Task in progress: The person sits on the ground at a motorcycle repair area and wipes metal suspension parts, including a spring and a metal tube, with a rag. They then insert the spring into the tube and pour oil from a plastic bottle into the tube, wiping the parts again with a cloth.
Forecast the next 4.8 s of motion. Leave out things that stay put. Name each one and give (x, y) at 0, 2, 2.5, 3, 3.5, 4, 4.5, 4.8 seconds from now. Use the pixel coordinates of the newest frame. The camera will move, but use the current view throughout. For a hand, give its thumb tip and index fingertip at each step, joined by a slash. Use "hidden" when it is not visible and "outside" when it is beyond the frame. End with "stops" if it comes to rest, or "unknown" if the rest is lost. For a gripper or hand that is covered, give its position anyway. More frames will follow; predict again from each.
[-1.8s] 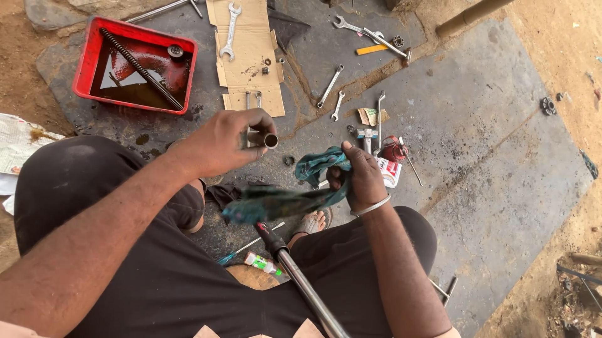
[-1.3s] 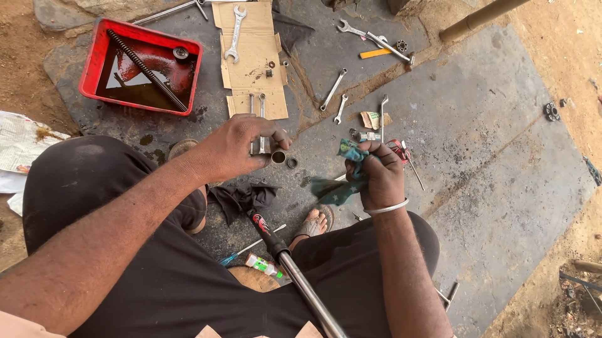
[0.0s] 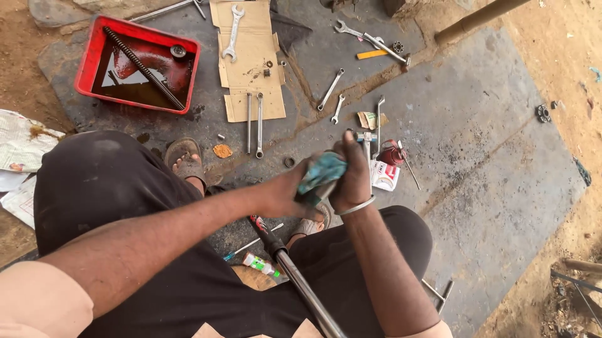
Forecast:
teal patterned rag: (322, 176) hidden hidden (121, 112) (146, 29) (313, 138) (280, 164) (295, 157)
right hand: (349, 135)/(338, 152) (265, 80)/(267, 77) (262, 76)/(268, 72) (269, 66)/(273, 63) (304, 99)/(308, 96) (322, 151)/(325, 149) (323, 146)/(319, 144) (302, 150)/(304, 122)

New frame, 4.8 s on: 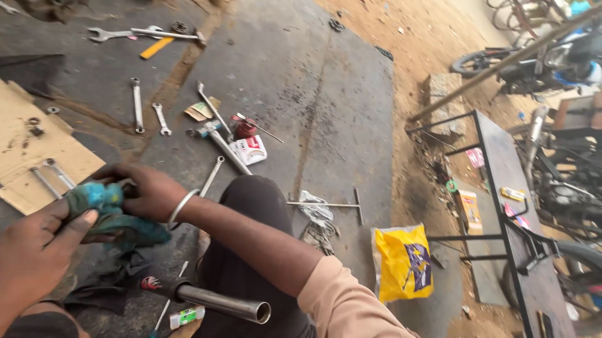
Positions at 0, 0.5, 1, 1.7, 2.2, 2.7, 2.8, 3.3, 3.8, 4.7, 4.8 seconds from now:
teal patterned rag: (113, 216) (90, 223) (141, 197) (146, 216) (95, 193) (115, 208) (100, 201) (135, 226) (141, 206) (158, 212) (159, 214)
left hand: (95, 215)/(98, 208) (79, 234)/(68, 232) (85, 212)/(107, 199) (98, 210)/(102, 206) outside/(36, 198) (2, 191)/(71, 198) outside/(64, 179) (102, 209)/(93, 208) (83, 211)/(96, 203) (101, 212)/(101, 205) (99, 213)/(97, 206)
right hand: (115, 204)/(92, 175) (117, 207)/(108, 192) (143, 172)/(147, 173) (119, 204)/(125, 201) (141, 177)/(143, 180) (138, 181)/(139, 183) (135, 184)/(137, 185) (132, 181)/(134, 190) (137, 183)/(142, 185) (130, 201)/(130, 196) (129, 213)/(124, 200)

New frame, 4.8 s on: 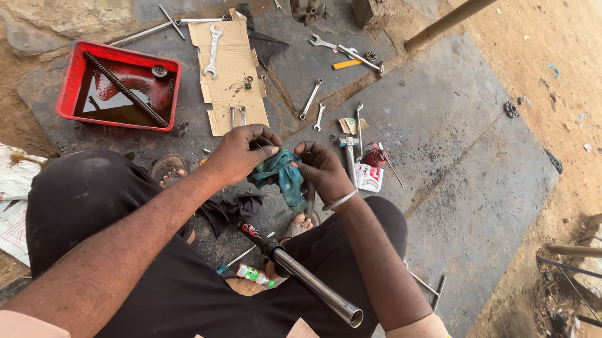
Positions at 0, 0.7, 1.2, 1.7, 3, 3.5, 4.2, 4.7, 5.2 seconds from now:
teal patterned rag: (280, 176) (281, 168) (291, 155) (302, 150) (254, 152) stops
short metal spacer tube: hidden hidden hidden hidden (89, 51) (88, 92) (74, 90) (86, 58) (111, 63)
long coil spring: (126, 89) (126, 89) (126, 89) (126, 89) (126, 89) (126, 89) (105, 77) (99, 8) (116, 20)
left hand: (276, 153)/(275, 148) (277, 160)/(275, 148) (270, 141)/(269, 141) (255, 106)/(259, 112) (120, 63)/(109, 62) (100, 97)/(90, 100) (99, 89)/(84, 93) (113, 55)/(100, 49) (128, 55)/(117, 49)
right hand: (293, 165)/(295, 154) (291, 167)/(288, 142) (312, 144)/(311, 130) (312, 143)/(325, 123) (355, 149)/(348, 144) (346, 193)/(352, 185) (370, 215)/(373, 206) (320, 182)/(325, 173) (333, 187)/(336, 177)

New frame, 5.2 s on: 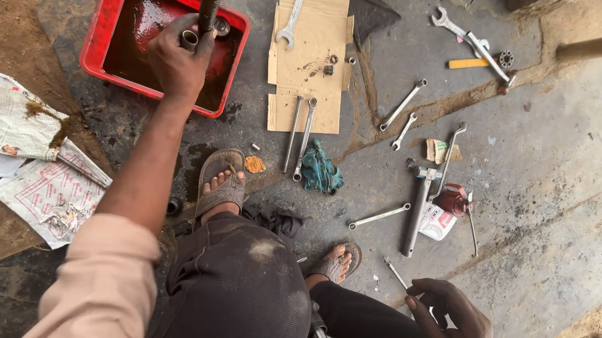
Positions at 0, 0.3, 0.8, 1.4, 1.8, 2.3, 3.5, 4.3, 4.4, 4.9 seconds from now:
teal patterned rag: (320, 169) (320, 169) (320, 169) (357, 167) (513, 218) (502, 318) (468, 268) (425, 262) (476, 278) (533, 287)
short metal spacer tube: (189, 39) (192, 43) (173, 64) (241, 111) (414, 189) (384, 243) (373, 282) (354, 267) (347, 278) (344, 264)
long coil spring: (208, 14) (201, 23) (188, 35) (223, 169) outside (491, 322) outside outside outside (413, 337)
left hand: (212, 31)/(201, 21) (213, 37)/(200, 42) (203, 62)/(195, 64) (281, 135)/(253, 114) (427, 225)/(406, 191) (386, 253)/(385, 236) (366, 291)/(357, 271) (353, 281)/(349, 261) (344, 287)/(338, 271) (360, 284)/(342, 264)
right hand: (412, 295)/(420, 283) (407, 308)/(417, 294) (337, 252)/(336, 242) (390, 179)/(381, 165) (516, 252)/(539, 230) (551, 320)/(554, 264) (508, 259)/(511, 248) (444, 258)/(449, 226) (522, 275)/(496, 243) outside/(557, 257)

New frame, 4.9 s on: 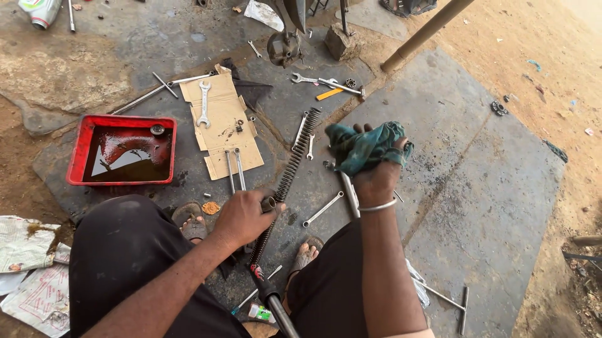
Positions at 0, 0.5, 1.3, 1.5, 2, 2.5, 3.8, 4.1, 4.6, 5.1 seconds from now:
teal patterned rag: (367, 146) (311, 169) (311, 176) (304, 182) (298, 195) (300, 177) (266, 188) (249, 187) (276, 215) (323, 161)
short metal spacer tube: (268, 203) (295, 216) (264, 185) (278, 209) (269, 194) (252, 190) (238, 169) (194, 155) (91, 129) (234, 173)
long coil spring: (287, 180) (317, 173) (313, 188) (314, 170) (295, 187) (286, 176) (257, 160) (237, 166) (189, 152) (238, 177)
left hand: (283, 208)/(271, 207) (303, 216)/(294, 208) (284, 190)/(279, 179) (297, 217)/(289, 206) (286, 211)/(280, 186) (269, 209)/(266, 183) (270, 164)/(257, 165) (224, 145)/(221, 159) (116, 107)/(119, 128) (252, 175)/(237, 169)
right hand: (410, 141)/(369, 125) (324, 166)/(330, 129) (319, 159)/(312, 160) (302, 164)/(293, 159) (284, 189)/(272, 161) (317, 156)/(304, 160) (259, 185)/(273, 160) (248, 194)/(252, 166) (268, 212)/(273, 199) (296, 188)/(308, 159)

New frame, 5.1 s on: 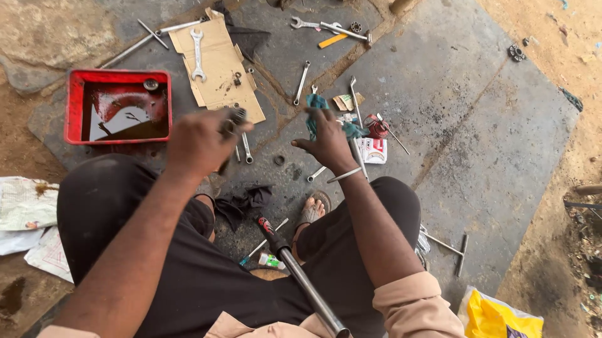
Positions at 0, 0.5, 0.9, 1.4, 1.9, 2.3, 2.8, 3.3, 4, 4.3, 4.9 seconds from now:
teal patterned rag: (325, 115) (308, 139) stops
short metal spacer tube: (229, 127) (273, 146) (325, 317) (294, 192) (278, 169) (284, 179) (278, 182) (247, 172) (234, 160) (230, 172) (277, 197)
long coil spring: (233, 131) (316, 137) (370, 116) (452, 146) (425, 161) (426, 134) (327, 164) hidden hidden hidden hidden
chrome and black fork tube: (301, 276) (301, 276) (296, 262) (305, 197) (281, 190) (289, 193) (285, 196) (284, 192) (291, 195) (281, 205) (284, 212)
left hand: (248, 129)/(232, 123) (299, 168)/(290, 145) (314, 333)/(330, 311) (311, 206)/(307, 191) (299, 184)/(290, 166) (303, 199)/(299, 176) (298, 206)/(295, 180) (265, 160)/(277, 160) (248, 153)/(255, 141) (252, 166)/(259, 150) (283, 221)/(304, 188)
right hand: (295, 145)/(308, 113) (313, 143)/(315, 138) (358, 119)/(364, 111) (503, 148)/(483, 137) (478, 175)/(453, 149) (407, 139)/(411, 123) (366, 145)/(350, 144) (276, 203)/(281, 185) (279, 205)/(287, 188) (268, 218)/(277, 197) (278, 227)/(277, 200)

